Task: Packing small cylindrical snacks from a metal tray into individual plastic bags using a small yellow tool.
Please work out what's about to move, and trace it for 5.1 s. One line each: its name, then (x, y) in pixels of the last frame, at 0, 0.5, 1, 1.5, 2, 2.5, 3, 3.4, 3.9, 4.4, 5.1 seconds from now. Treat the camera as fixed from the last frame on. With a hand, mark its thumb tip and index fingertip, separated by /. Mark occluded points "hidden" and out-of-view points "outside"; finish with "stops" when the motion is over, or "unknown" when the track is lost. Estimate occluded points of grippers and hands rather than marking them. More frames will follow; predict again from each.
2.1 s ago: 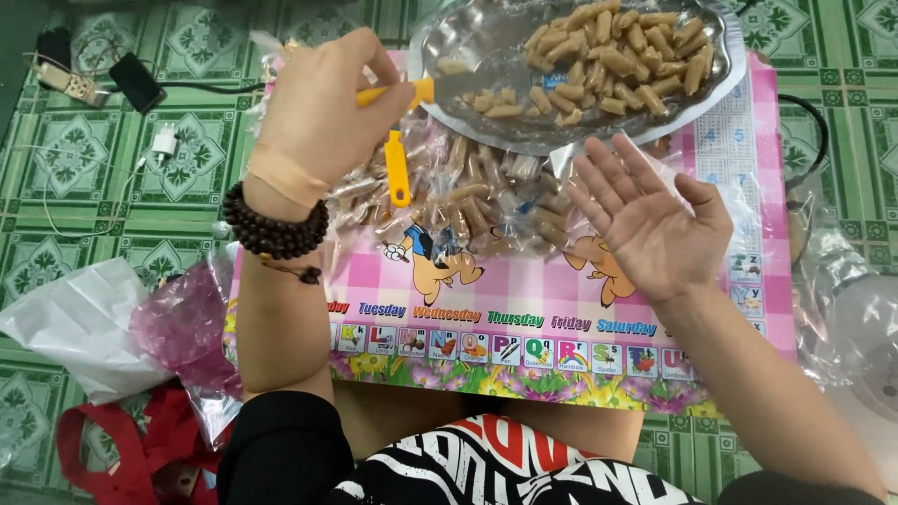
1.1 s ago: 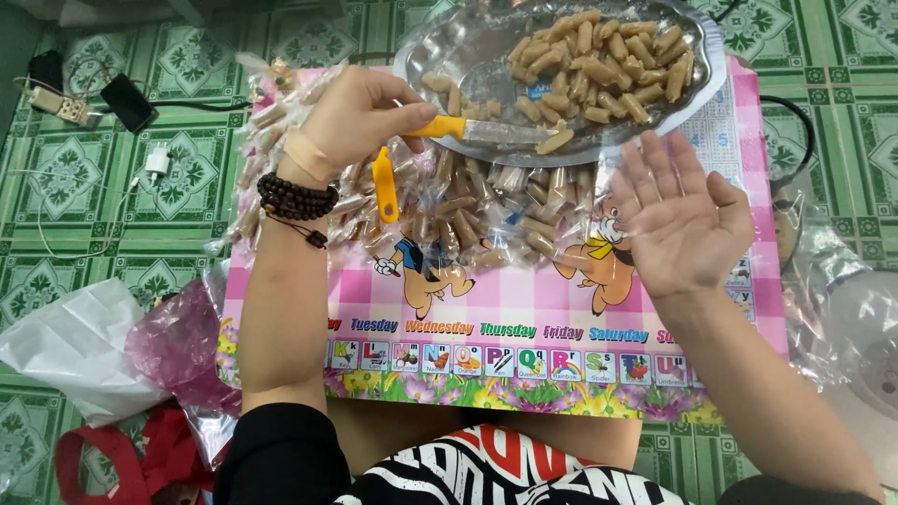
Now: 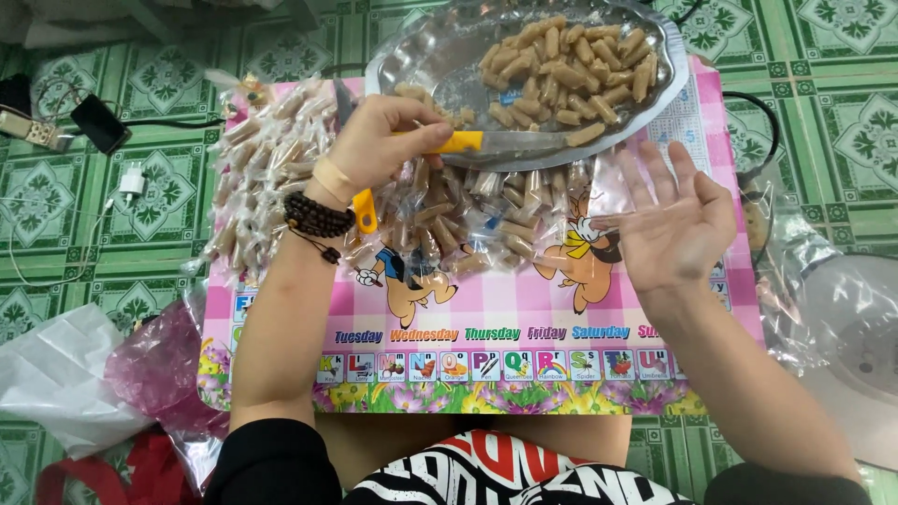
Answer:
yellow-handled knife: (481, 142) (522, 143) (534, 146) (501, 130) (484, 112) (484, 112) (484, 112) (484, 112) (484, 112) (476, 104) (337, 89)
clear plastic wrapper: (648, 205) (666, 200) (658, 184) (709, 163) (767, 142) (683, 154) (578, 205) (577, 208) (569, 205) (564, 201) (566, 185)
brown cylindrical snack: (585, 135) (620, 121) (653, 133) (659, 122) (666, 109) (673, 95) (571, 201) (569, 203) (564, 199) (569, 194) (571, 184)
left hand: (443, 135)/(449, 131) (482, 141)/(490, 144) (491, 142)/(500, 144) (469, 141)/(473, 124) (641, 128)/(660, 114) (677, 97)/(680, 55) (539, 183)/(561, 162) (552, 206)/(546, 197) (409, 117)/(420, 90) (426, 106)/(416, 88) (292, 97)/(285, 75)
right hand: (698, 179)/(674, 142) (706, 171)/(678, 141) (702, 156)/(673, 139) (752, 145)/(728, 114) (801, 153)/(800, 104) (712, 166)/(714, 76) (615, 194)/(572, 140) (602, 202)/(559, 146) (604, 189)/(568, 148) (592, 181)/(563, 147) (599, 170)/(569, 141)

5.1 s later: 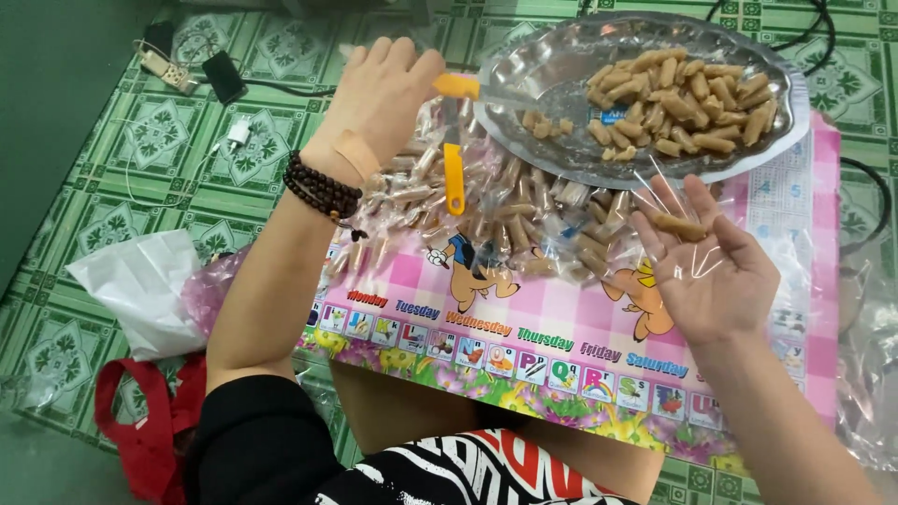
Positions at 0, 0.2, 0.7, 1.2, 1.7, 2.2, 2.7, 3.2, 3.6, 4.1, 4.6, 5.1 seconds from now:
yellow-handled knife: (477, 88) (482, 99) (504, 97) (513, 118) (521, 105) (537, 128) (529, 138) (540, 138) (560, 145) (585, 141) (628, 179) (571, 108)
clear plastic wrapper: (676, 224) (679, 223) (680, 221) (695, 226) (698, 227) (705, 226) (706, 229) (711, 231) (727, 236) (720, 236) (686, 240) (688, 243)
brown cylindrical snack: (676, 226) (680, 226) (682, 226) (696, 228) (699, 228) (706, 229) (707, 231) (712, 233) (729, 237) (721, 238) (688, 233) (692, 242)
small brown snack fragment: hidden hidden hidden hidden hidden (619, 158) (633, 162) (639, 164) (659, 169) (716, 168) (732, 231) hidden
left hand: (427, 88)/(428, 67) (436, 88)/(436, 75) (452, 79)/(462, 61) (456, 107)/(475, 94) (466, 92)/(487, 79) (488, 118)/(520, 100) (473, 133)/(490, 122) (485, 129)/(508, 120) (500, 136)/(528, 128) (520, 135)/(546, 122) (563, 139)/(599, 141) (502, 91)/(520, 80)
right hand: (719, 217)/(692, 182) (721, 217)/(692, 177) (727, 218)/(699, 176) (743, 223)/(712, 183) (743, 223)/(718, 186) (750, 224)/(724, 186) (751, 227)/(726, 188) (755, 227)/(730, 189) (772, 232)/(752, 191) (767, 235)/(749, 191) (730, 230)/(710, 195) (722, 224)/(697, 199)

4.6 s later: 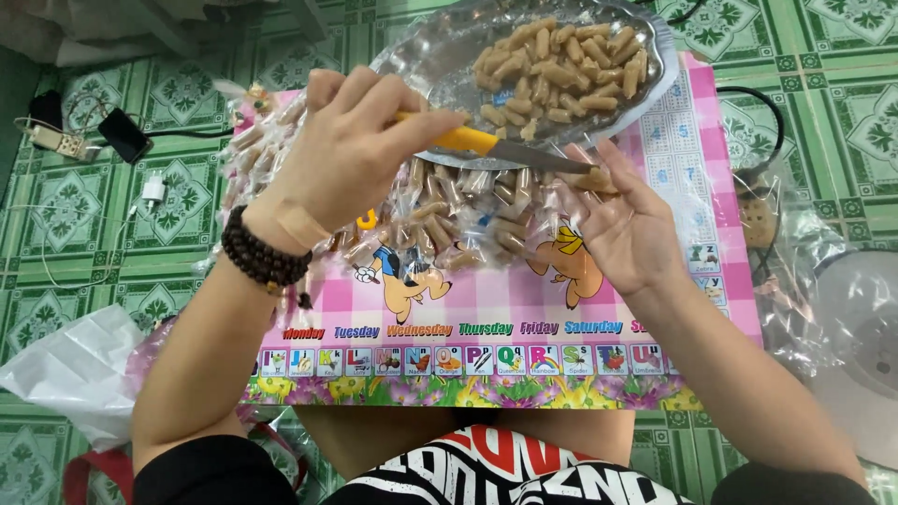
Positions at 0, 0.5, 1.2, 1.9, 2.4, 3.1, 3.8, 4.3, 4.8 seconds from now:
yellow-handled knife: (494, 146) (427, 89) (421, 94) (386, 104) stops
clear plastic wrapper: (586, 188) (587, 190) (584, 195) (527, 232) (499, 241) (494, 254) (490, 251) (492, 263) (477, 253)
brown cylindrical snack: (586, 181) (590, 189) (586, 195) (532, 228) (494, 237) (494, 258) (488, 250) (493, 249) (475, 255)
left hand: (429, 121)/(461, 115) (358, 87)/(374, 71) (385, 120)/(374, 118) (473, 209)/(496, 211) (465, 236)/(481, 203) (483, 270)/(446, 177) (463, 251)/(446, 183) (491, 283)/(479, 235) (452, 246)/(395, 166)
right hand: (619, 169)/(599, 139) (610, 165)/(585, 147) (606, 166)/(581, 145) (550, 187)/(513, 169) (525, 200)/(488, 184) (519, 206)/(476, 192) (524, 213)/(479, 196) (537, 213)/(495, 194) (523, 261)/(491, 205)

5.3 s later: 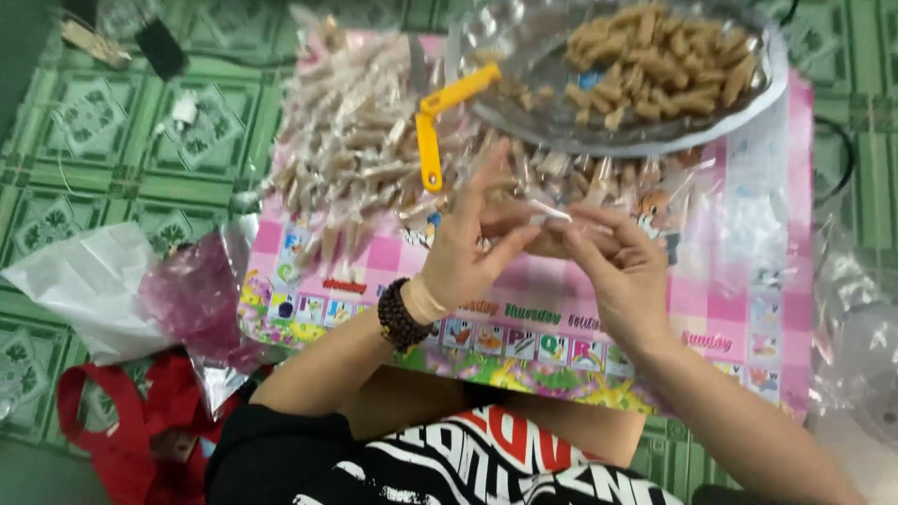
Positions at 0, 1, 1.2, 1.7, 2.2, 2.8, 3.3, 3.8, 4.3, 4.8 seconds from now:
left hand: (532, 231)/(499, 144) (539, 239)/(496, 144) (539, 235)/(493, 142) (538, 236)/(498, 155) (542, 251)/(539, 172) (540, 249)/(500, 148) (555, 263)/(526, 160) (540, 244)/(518, 159) (554, 256)/(529, 165) (549, 253)/(525, 163)
right hand: (574, 233)/(578, 202) (586, 239)/(605, 186) (565, 243)/(561, 214) (564, 238)/(556, 228) (566, 234)/(563, 222) (571, 236)/(564, 227) (577, 228)/(564, 231) (585, 231)/(563, 234) (581, 233)/(560, 245) (574, 241)/(555, 234)

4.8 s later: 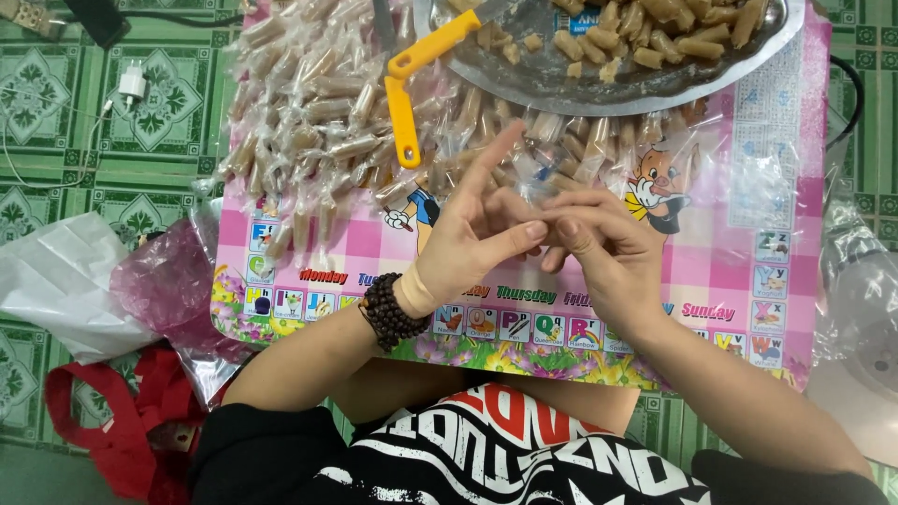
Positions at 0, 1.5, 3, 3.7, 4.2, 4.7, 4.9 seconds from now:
clear plastic wrapper: (539, 219) (547, 196) (555, 196) (562, 200) stops
brown cylindrical snack: (549, 231) (550, 200) (560, 197) (565, 201) (565, 201) (562, 193) (563, 192)
left hand: (541, 231)/(511, 131) (513, 196)/(481, 106) (518, 194)/(531, 193) (529, 202)/(519, 205) (533, 200)/(544, 191) (527, 191)/(535, 184) (526, 188)/(536, 181)
right hand: (567, 217)/(547, 209) (587, 187)/(573, 173) (591, 199)/(581, 181) (591, 202)/(580, 186) (594, 193)/(577, 176) (592, 192)/(573, 183) (599, 184)/(584, 183)

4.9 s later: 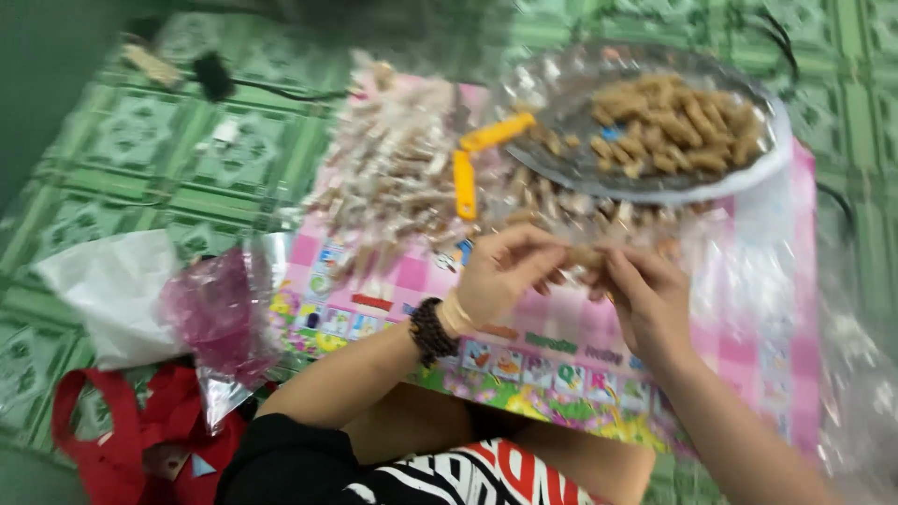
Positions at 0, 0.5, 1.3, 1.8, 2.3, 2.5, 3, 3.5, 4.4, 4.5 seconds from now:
clear plastic wrapper: (585, 258) (580, 258) (571, 265) (567, 268) (569, 274) (564, 270) (576, 282) (569, 276) (567, 267) (564, 268)
brown cylindrical snack: (586, 258) (581, 261) (570, 270) (568, 272) (569, 280) (565, 275) stops
left hand: (556, 249)/(564, 245) (545, 249)/(562, 252) (552, 253)/(561, 243) (554, 250)/(561, 225) (560, 264)/(560, 233) (554, 260)/(556, 228) (558, 271)/(552, 226) (553, 262)/(555, 228) (546, 244)/(543, 191) (549, 258)/(542, 252)
right hand: (618, 255)/(605, 254) (624, 258)/(605, 236) (596, 264)/(589, 256) (596, 264)/(589, 255) (582, 269)/(574, 270) (582, 269)/(574, 267) (577, 273)/(572, 270) (574, 273)/(572, 271) (587, 267)/(580, 262) (587, 266)/(581, 262)

